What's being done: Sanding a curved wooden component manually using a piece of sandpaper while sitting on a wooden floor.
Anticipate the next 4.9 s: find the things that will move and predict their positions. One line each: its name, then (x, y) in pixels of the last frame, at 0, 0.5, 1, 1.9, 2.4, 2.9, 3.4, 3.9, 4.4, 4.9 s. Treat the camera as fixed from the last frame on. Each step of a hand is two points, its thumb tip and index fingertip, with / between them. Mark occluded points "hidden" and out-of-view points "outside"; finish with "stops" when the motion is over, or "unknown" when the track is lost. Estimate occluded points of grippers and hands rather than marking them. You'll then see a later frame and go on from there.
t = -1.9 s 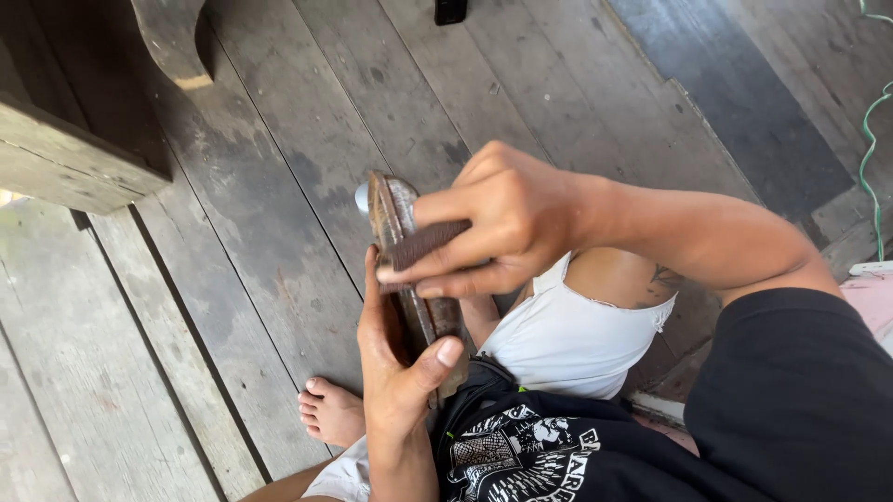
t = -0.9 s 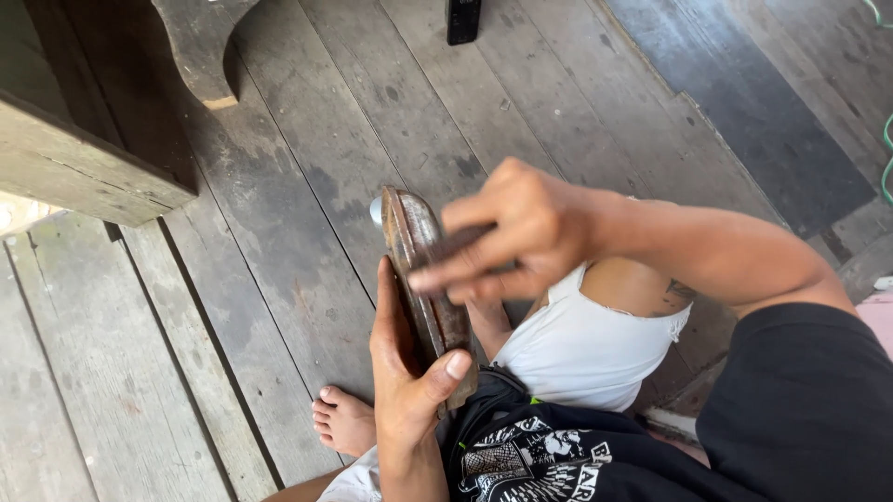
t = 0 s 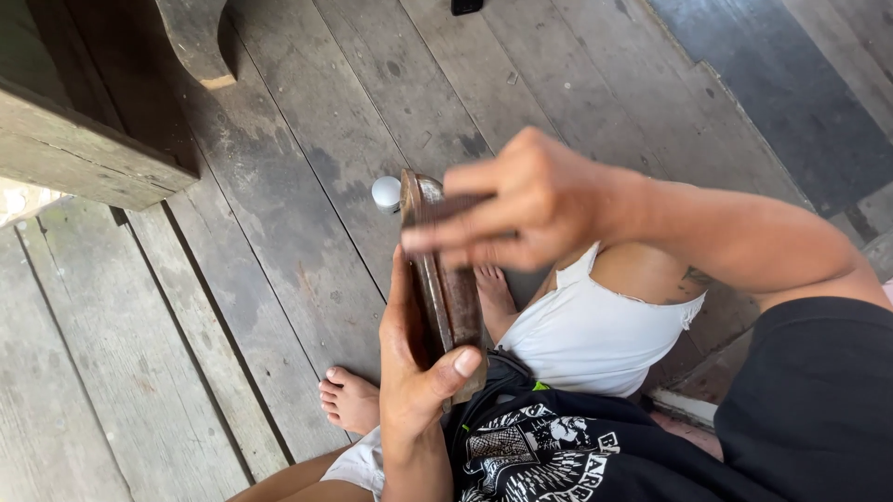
curved brown workpiece: (441, 284) (449, 285) (457, 278) (458, 278) (454, 276) (450, 274) (400, 344) (410, 344) (451, 285) (454, 290)
folded dark sandpaper: (446, 212) (472, 252) (460, 179) (463, 163) (470, 246) (467, 67) (457, 108) (461, 110) (493, 257) (468, 161)
left hand: (471, 356)/(419, 237) (479, 353)/(438, 238) (487, 339)/(427, 241) (485, 341)/(439, 240) (476, 329)/(431, 242) (457, 321)/(442, 241) (430, 493)/(371, 302) (427, 486)/(382, 299) (453, 338)/(430, 249) (472, 357)/(430, 245)
right hand: (444, 257)/(416, 254) (474, 283)/(439, 280) (466, 214)/(435, 207) (463, 193)/(438, 190) (475, 277)/(444, 281) (464, 87)/(443, 71) (467, 142)/(439, 125) (472, 147)/(442, 126) (489, 307)/(459, 288) (471, 205)/(443, 192)

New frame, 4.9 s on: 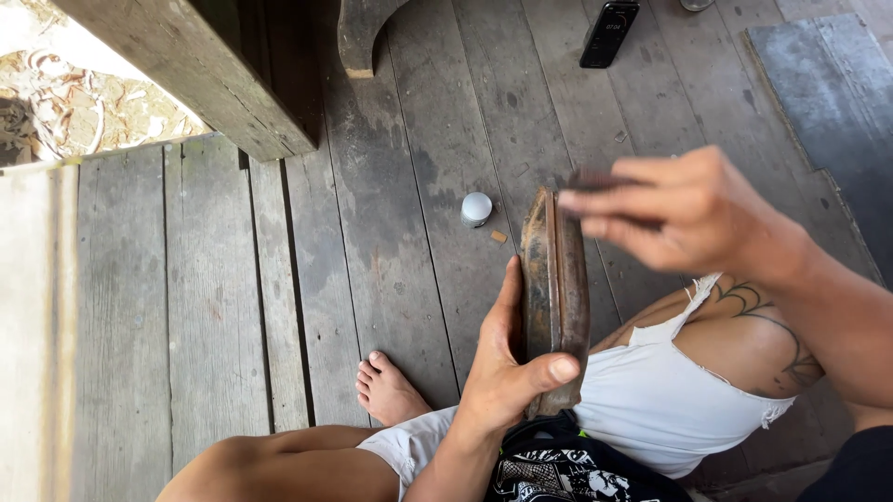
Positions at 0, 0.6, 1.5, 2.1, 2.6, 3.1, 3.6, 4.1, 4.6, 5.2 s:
folded dark sandpaper: (603, 185) (625, 283) (591, 233) (575, 137) (595, 173) (586, 194) (580, 162) (578, 155) (575, 194) (580, 172)
left hand: (569, 365)/(532, 255) (559, 355)/(532, 253) (570, 360)/(527, 250) (556, 355)/(531, 252) (550, 352)/(521, 254) (554, 353)/(525, 252) (554, 354)/(526, 253) (557, 354)/(521, 252) (555, 352)/(522, 252) (566, 366)/(523, 255)
right hand: (590, 227)/(569, 208) (601, 323)/(590, 306) (580, 270)/(564, 249) (560, 169)/(547, 153) (587, 219)/(566, 203) (598, 249)/(558, 226) (569, 197)/(552, 182) (567, 192)/(550, 173) (562, 241)/(545, 219) (564, 213)/(551, 194)

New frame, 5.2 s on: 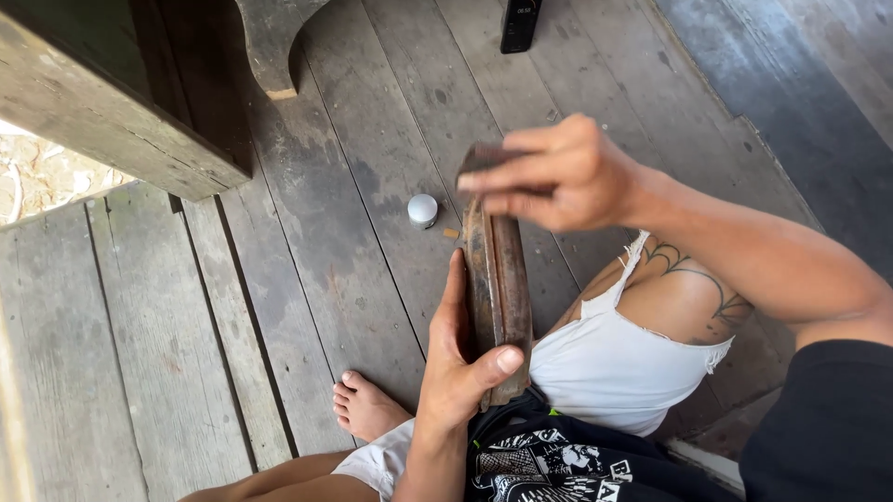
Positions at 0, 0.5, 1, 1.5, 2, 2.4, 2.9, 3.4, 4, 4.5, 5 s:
folded dark sandpaper: (495, 165) (505, 142) (518, 194) (504, 192) (518, 222) (520, 230) (519, 218) (523, 192) (521, 205) (532, 258) (538, 233)
left hand: (512, 357)/(466, 253) (527, 353)/(469, 251) (531, 352)/(473, 247) (528, 351)/(470, 252) (526, 347)/(479, 245) (527, 338)/(482, 245) (523, 339)/(470, 244) (520, 344)/(466, 247) (520, 345)/(462, 244) (517, 355)/(467, 243) (521, 362)/(466, 242)
right hand: (490, 206)/(470, 191) (503, 173)/(482, 161) (510, 227)/(487, 217) (505, 229)/(476, 217) (516, 263)/(490, 250) (514, 261)/(484, 250) (516, 254)/(489, 242) (525, 226)/(493, 216) (516, 238)/(486, 227) (527, 290)/(496, 281) (529, 267)/(504, 255)

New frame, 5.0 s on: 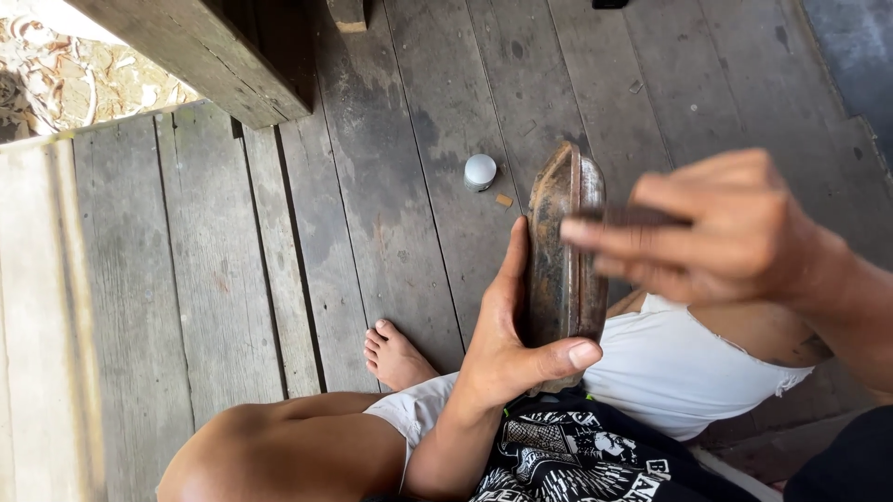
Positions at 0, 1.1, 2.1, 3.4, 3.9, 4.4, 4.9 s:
curved brown workpiece: (567, 265) (573, 266) stops
folded dark sandpaper: (624, 220) (630, 200) (648, 163) (656, 196) (644, 273) (653, 179) (633, 231)
left hand: (585, 355)/(535, 218) (593, 358)/(546, 219) (596, 374)/(547, 223) (597, 376)/(546, 225) (596, 368)/(544, 219) (600, 378)/(549, 221) (597, 364)/(541, 225)
right hand: (604, 256)/(581, 238) (609, 243)/(584, 223) (627, 199)/(604, 183) (630, 228)/(609, 215) (617, 300)/(594, 295) (626, 209)/(604, 192) (612, 266)/(589, 257)

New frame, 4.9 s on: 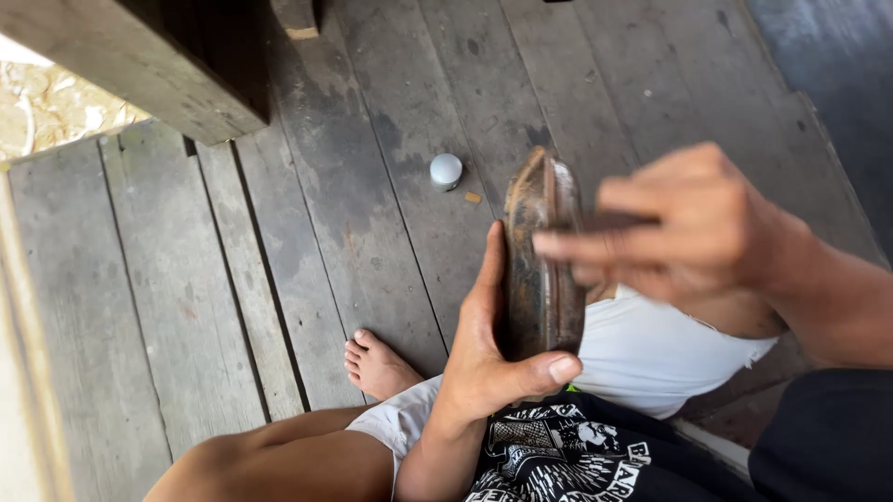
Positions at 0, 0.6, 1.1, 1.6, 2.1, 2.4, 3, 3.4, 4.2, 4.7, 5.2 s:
folded dark sandpaper: (593, 226) (585, 234) (587, 196) (586, 180) (580, 250) (579, 246) (610, 264) (608, 196) (582, 278) (591, 190) (594, 175)
left hand: (568, 366)/(505, 225) (556, 368)/(500, 228) (553, 368)/(503, 230) (554, 368)/(504, 228) (551, 366)/(502, 225) (557, 370)/(502, 226) (569, 376)/(502, 225) (565, 376)/(504, 230) (560, 367)/(503, 227) (560, 373)/(502, 230) (550, 353)/(496, 228)
right hand: (576, 262)/(552, 256) (565, 269)/(536, 255) (566, 237)/(540, 220) (563, 225)/(540, 209) (563, 294)/(536, 277) (559, 288)/(535, 270) (579, 292)/(550, 282) (585, 245)/(559, 223) (575, 326)/(545, 309) (570, 237)/(544, 221) (577, 234)/(547, 216)

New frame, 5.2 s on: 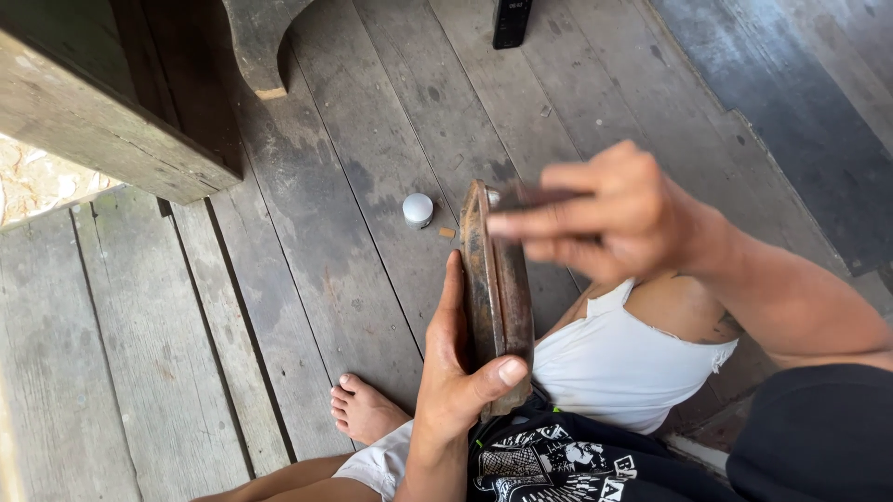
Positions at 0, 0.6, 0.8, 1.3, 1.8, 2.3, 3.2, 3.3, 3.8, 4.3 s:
curved brown workpiece: (497, 297) (498, 297) (497, 295) (494, 297) (493, 297) (489, 301) (515, 306) (518, 311) (467, 311) (449, 324)
folded dark sandpaper: (536, 198) (530, 179) (525, 242) (528, 180) (521, 240) (510, 216) (510, 128) (512, 189) (458, 214) (423, 200)
left hand: (515, 365)/(462, 253) (516, 363)/(465, 254) (515, 361)/(466, 251) (514, 354)/(466, 251) (510, 355)/(465, 248) (503, 365)/(462, 251) (525, 384)/(482, 246) (529, 386)/(492, 238) (473, 383)/(448, 248) (457, 389)/(446, 261)
right hand: (528, 251)/(499, 237) (518, 225)/(494, 206) (518, 283)/(487, 270) (515, 222)/(490, 202) (511, 288)/(481, 275) (501, 260)/(472, 245) (506, 189)/(476, 164) (511, 252)/(479, 231) (469, 270)/(438, 258) (428, 250)/(403, 238)

